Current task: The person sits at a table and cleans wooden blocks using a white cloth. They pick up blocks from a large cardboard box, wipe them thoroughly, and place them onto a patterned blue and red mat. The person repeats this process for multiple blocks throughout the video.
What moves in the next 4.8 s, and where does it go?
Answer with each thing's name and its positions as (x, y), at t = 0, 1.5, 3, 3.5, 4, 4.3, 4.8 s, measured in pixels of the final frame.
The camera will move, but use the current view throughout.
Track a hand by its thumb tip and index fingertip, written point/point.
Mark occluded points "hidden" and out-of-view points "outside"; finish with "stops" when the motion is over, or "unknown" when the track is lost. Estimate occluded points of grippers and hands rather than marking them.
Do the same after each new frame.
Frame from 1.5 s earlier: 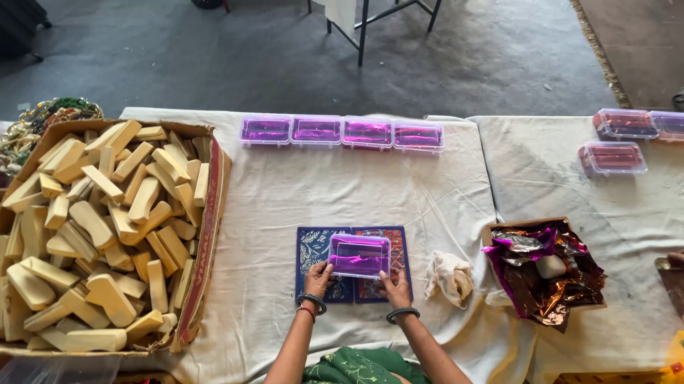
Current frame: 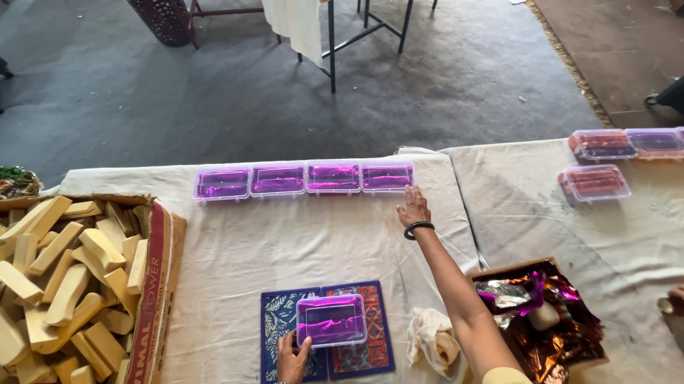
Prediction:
clear plastic box with purple foil lining: (331, 320) (463, 174) (437, 168) (437, 168) (438, 166) (436, 167) (430, 165)
left hand: (310, 337)/(298, 327) (347, 305)/(329, 282) (343, 307)/(328, 285) (334, 318)/(322, 294) stops
right hand: (398, 205)/(408, 183) (488, 179)/(494, 175) (405, 272)/(410, 264) (459, 192)/(474, 183) (460, 174)/(469, 163) (457, 179)/(467, 164) (445, 178)/(460, 165)

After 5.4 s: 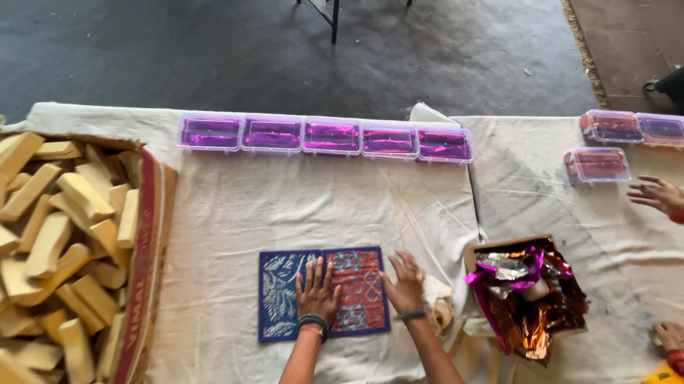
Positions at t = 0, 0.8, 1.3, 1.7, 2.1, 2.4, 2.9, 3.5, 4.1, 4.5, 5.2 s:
white wiping cloth: (438, 303) (351, 311) (422, 296) (420, 302) (418, 302) (421, 303) (420, 302) (428, 300) (356, 288) (321, 297) (357, 318)
pale rounded wooden block: (48, 245) (48, 245) (48, 245) (48, 245) (48, 245) (48, 245) (55, 263) (276, 288) (326, 286) (327, 280) (337, 267)
left hand: (340, 286)/(330, 262) (321, 377)/(326, 349) (275, 357)/(277, 346) (106, 361)/(103, 352) (120, 307)/(113, 299) (75, 298)/(66, 294) (98, 247)/(53, 238) (267, 301)/(251, 283) (320, 309)/(311, 288) (305, 308)/(309, 298) (334, 285)/(323, 277)
right hand: (380, 275)/(390, 257) (352, 310)/(346, 299) (416, 301)/(416, 284) (407, 302)/(412, 289) (407, 302)/(412, 289) (408, 304)/(413, 292) (408, 304)/(414, 291) (420, 304)/(419, 289) (358, 292)/(367, 271) (318, 312)/(311, 299) (358, 333)/(360, 313)

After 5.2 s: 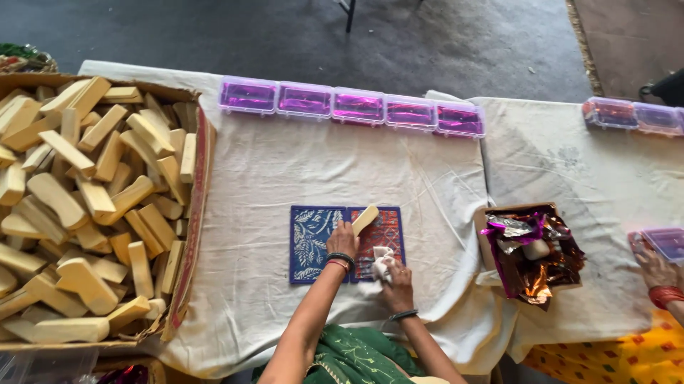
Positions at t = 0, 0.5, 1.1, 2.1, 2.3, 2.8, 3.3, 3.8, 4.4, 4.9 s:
white wiping cloth: (383, 262) (370, 237) (362, 231) (362, 229) (363, 229) (361, 235) (363, 228) (362, 230) stops
pale rounded wooden block: (363, 221) (360, 240) stops
left hand: (360, 237)/(349, 229) (356, 258)/(345, 247) (354, 260)/(342, 251) (354, 259)/(344, 249) (350, 259)/(345, 248) (355, 259)/(345, 250) (353, 260)/(343, 248) (352, 258)/(344, 248) (352, 258)/(344, 247) (347, 260)/(344, 247)
right hand: (382, 277)/(385, 259) (370, 242)/(376, 225) (366, 236)/(364, 219) (368, 232)/(363, 218) (353, 245)/(354, 231) (361, 241)/(361, 225) (369, 235)/(364, 219) (368, 237)/(362, 222) (367, 235)/(360, 223) (362, 244)/(358, 230)

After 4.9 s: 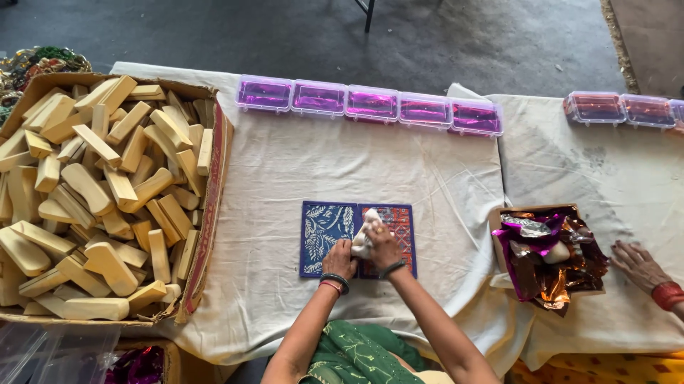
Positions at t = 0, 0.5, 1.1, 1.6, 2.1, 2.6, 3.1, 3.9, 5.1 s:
white wiping cloth: (366, 234) (374, 256) (368, 236) (369, 228) (367, 236) (369, 222) (365, 225) (371, 226) (371, 226)
left hand: (353, 259)/(350, 246) (356, 250)/(347, 231) (360, 252)/(356, 233) (360, 253)/(359, 241) (355, 252)/(355, 243) (355, 247)/(352, 237) (354, 245)/(352, 245) (348, 233)/(354, 243) (346, 235)/(351, 244)
right hand: (368, 243)/(364, 230) (376, 271)/(367, 257) (363, 252)/(354, 236) (374, 236)/(365, 219) (362, 255)/(353, 240) (375, 227)/(367, 213) (368, 230)/(363, 217) (376, 234)/(372, 217) (372, 239)/(369, 212)

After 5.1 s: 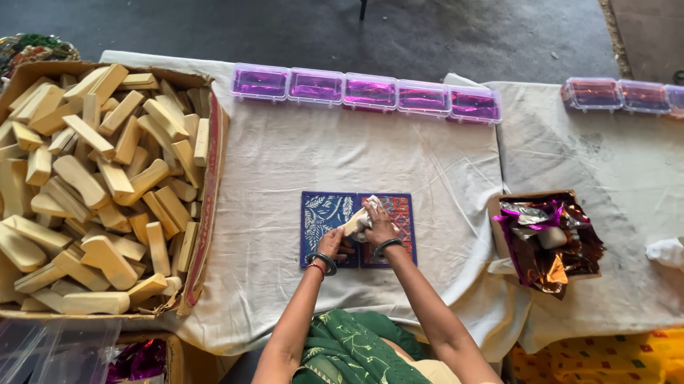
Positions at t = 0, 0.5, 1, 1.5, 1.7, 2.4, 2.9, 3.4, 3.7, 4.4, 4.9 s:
white wiping cloth: (367, 217) (372, 220) (372, 220) (385, 229) (379, 226) (374, 221) (367, 224) (362, 240) (374, 232) (362, 227) (365, 232)
pale rounded wooden block: (355, 223) (361, 214) (365, 208) (375, 235) (373, 233) (369, 213) (365, 220) stops
left hand: (342, 226)/(347, 235) (365, 232)/(369, 238) (361, 225)/(370, 231) (371, 244)/(382, 249) (366, 239)/(377, 240) (358, 221)/(370, 221) (354, 226)/(366, 223) (338, 218)/(364, 208) (355, 227)/(371, 218) (362, 225)/(367, 222) (359, 224)/(365, 219)
right hand: (368, 230)/(365, 203) (369, 218)/(374, 208) (368, 220)/(372, 205) (387, 221)/(384, 207) (378, 215)/(380, 211) (382, 212)/(384, 203) (369, 223)/(371, 205) (355, 244)/(356, 227) (370, 220)/(377, 204) (363, 229)/(375, 210) (369, 230)/(375, 212)

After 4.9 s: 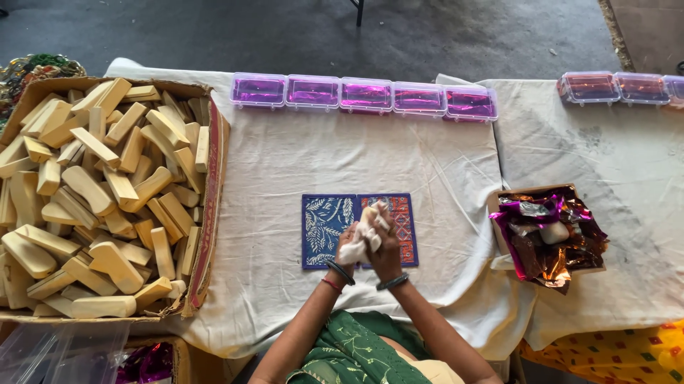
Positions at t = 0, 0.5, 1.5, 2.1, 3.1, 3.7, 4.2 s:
white wiping cloth: (362, 234) (361, 238) (403, 224) (351, 256) (372, 223) (370, 246) (379, 222)
pale rounded wooden block: (368, 225) (362, 227) (363, 240) (357, 234) (368, 242) (361, 232) (368, 252)
left hand: (359, 226)/(365, 221) (353, 230)/(362, 231) (355, 228)/(374, 229) (346, 228)/(364, 230) (381, 247)/(372, 241) (346, 219)/(367, 226) (363, 224)/(381, 237)
right hand: (366, 231)/(372, 213) (357, 245)/(358, 229) (419, 204)/(418, 193) (350, 261)/(351, 245) (371, 224)/(375, 218) (363, 250)/(364, 237) (377, 216)/(379, 208)

